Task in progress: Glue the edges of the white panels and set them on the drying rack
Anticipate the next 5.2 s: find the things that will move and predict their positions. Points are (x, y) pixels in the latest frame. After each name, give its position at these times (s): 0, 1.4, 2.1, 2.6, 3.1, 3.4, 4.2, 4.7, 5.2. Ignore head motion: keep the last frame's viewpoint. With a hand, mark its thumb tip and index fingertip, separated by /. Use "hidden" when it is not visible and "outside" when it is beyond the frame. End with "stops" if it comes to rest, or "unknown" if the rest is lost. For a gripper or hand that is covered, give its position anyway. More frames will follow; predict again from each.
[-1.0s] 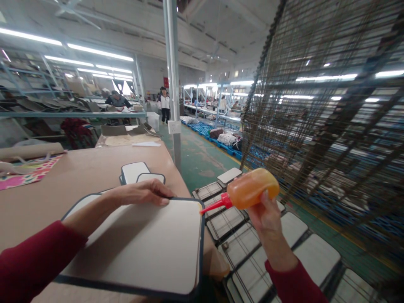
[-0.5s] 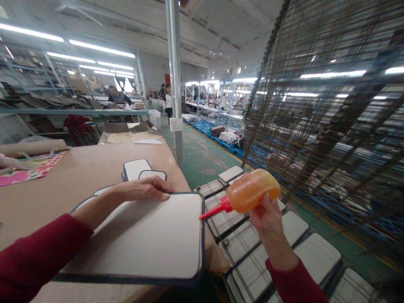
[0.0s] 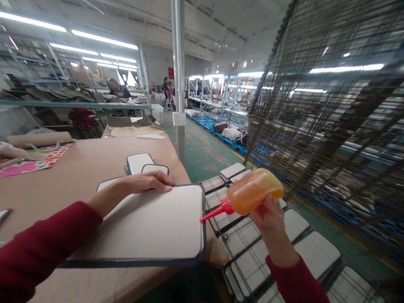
orange glue bottle with red nozzle: (252, 192) (262, 197) (261, 189) (254, 188) (251, 189) (250, 191) (257, 195) (271, 203) (285, 217)
white panel with dark trim: (146, 226) (142, 226) (164, 222) (167, 222) (170, 221) (171, 221) (176, 221) (186, 217) (193, 215)
left hand: (172, 192)/(176, 195) (168, 183)/(175, 182) (172, 188)/(177, 182) (174, 188)/(176, 183) (176, 184)/(174, 183) (176, 182)/(175, 181) (184, 175)/(180, 176) (191, 169)/(189, 170) (193, 170)/(192, 171)
right hand: (266, 194)/(260, 175) (274, 200)/(271, 181) (270, 192)/(273, 180) (263, 190)/(268, 179) (260, 192)/(263, 180) (259, 192)/(260, 180) (269, 198)/(266, 190) (285, 207)/(279, 192) (305, 225)/(291, 196)

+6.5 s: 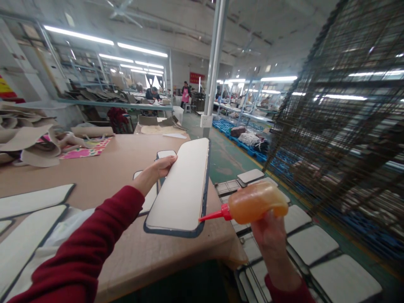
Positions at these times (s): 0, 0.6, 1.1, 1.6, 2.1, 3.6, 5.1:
orange glue bottle with red nozzle: (255, 203) (248, 204) (245, 209) (241, 209) (235, 208) (185, 194) (238, 167)
white panel with dark trim: (183, 188) (179, 184) (177, 181) (178, 179) (177, 178) hidden (137, 199)
right hand: (266, 207)/(266, 183) (255, 209)/(261, 194) (250, 212)/(260, 201) (245, 210)/(259, 203) (239, 210)/(251, 202) (196, 190)/(189, 184) (248, 164)/(247, 158)

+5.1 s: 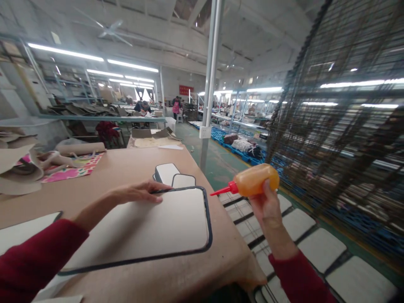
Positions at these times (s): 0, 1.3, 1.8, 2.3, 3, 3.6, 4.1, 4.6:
orange glue bottle with red nozzle: (254, 181) (256, 194) (256, 202) (257, 208) (265, 209) (261, 204) (252, 203) (244, 203)
white panel with dark trim: (146, 227) (140, 229) (138, 231) (134, 229) (141, 231) (156, 232) (160, 234) (161, 235)
left hand: (163, 200)/(177, 191) (158, 200)/(174, 194) (155, 202)/(171, 194) (153, 202)/(169, 194) (156, 199)/(168, 190) (161, 204)/(170, 192) (162, 205)/(168, 193) (162, 203)/(165, 193)
right hand: (266, 178)/(261, 170) (272, 199)/(263, 171) (273, 208)/(262, 177) (273, 215)/(263, 180) (274, 216)/(276, 195) (269, 208)/(276, 191) (259, 206)/(265, 191) (251, 206)/(255, 189)

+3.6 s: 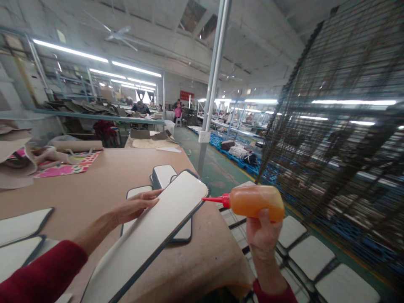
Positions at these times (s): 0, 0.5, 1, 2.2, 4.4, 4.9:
orange glue bottle with red nozzle: (254, 203) (246, 202) (239, 202) (232, 206) (226, 206) (228, 184)
white panel with dark trim: (153, 229) (157, 231) (158, 232) (160, 231) hidden (170, 207)
left hand: (161, 201)/(169, 191) (161, 202)/(167, 192) (161, 201)/(164, 192) (166, 192)/(167, 186) unknown
right hand: (261, 205)/(268, 192) (252, 204)/(258, 192) (246, 204)/(250, 189) (240, 208)/(240, 193) (232, 209)/(235, 195) (235, 182)/(237, 175)

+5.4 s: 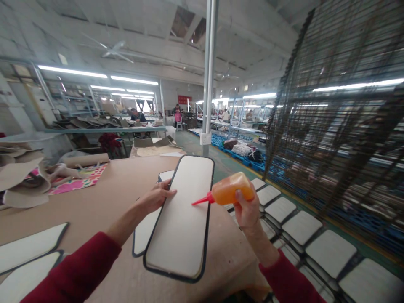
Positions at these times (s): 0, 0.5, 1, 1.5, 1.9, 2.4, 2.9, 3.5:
orange glue bottle with red nozzle: (231, 189) (246, 192) (243, 201) (240, 218) (241, 213) (240, 189) (222, 227) (225, 228)
white panel with dark trim: (183, 215) (173, 213) (174, 214) (172, 211) (174, 211) (182, 226) (184, 223) (190, 223)
left hand: (181, 195)/(182, 183) (169, 194)/(171, 181) (170, 195)/(172, 183) (167, 194)/(170, 182) (168, 193)/(172, 181) (180, 199)/(183, 185) (181, 200)/(184, 187) (186, 203)/(188, 191)
right hand: (235, 191)/(241, 180) (256, 189)/(255, 182) (251, 202)/(251, 190) (249, 220)/(249, 202) (251, 213)/(249, 199) (249, 188)/(248, 182) (230, 226)/(234, 206) (231, 225)/(236, 208)

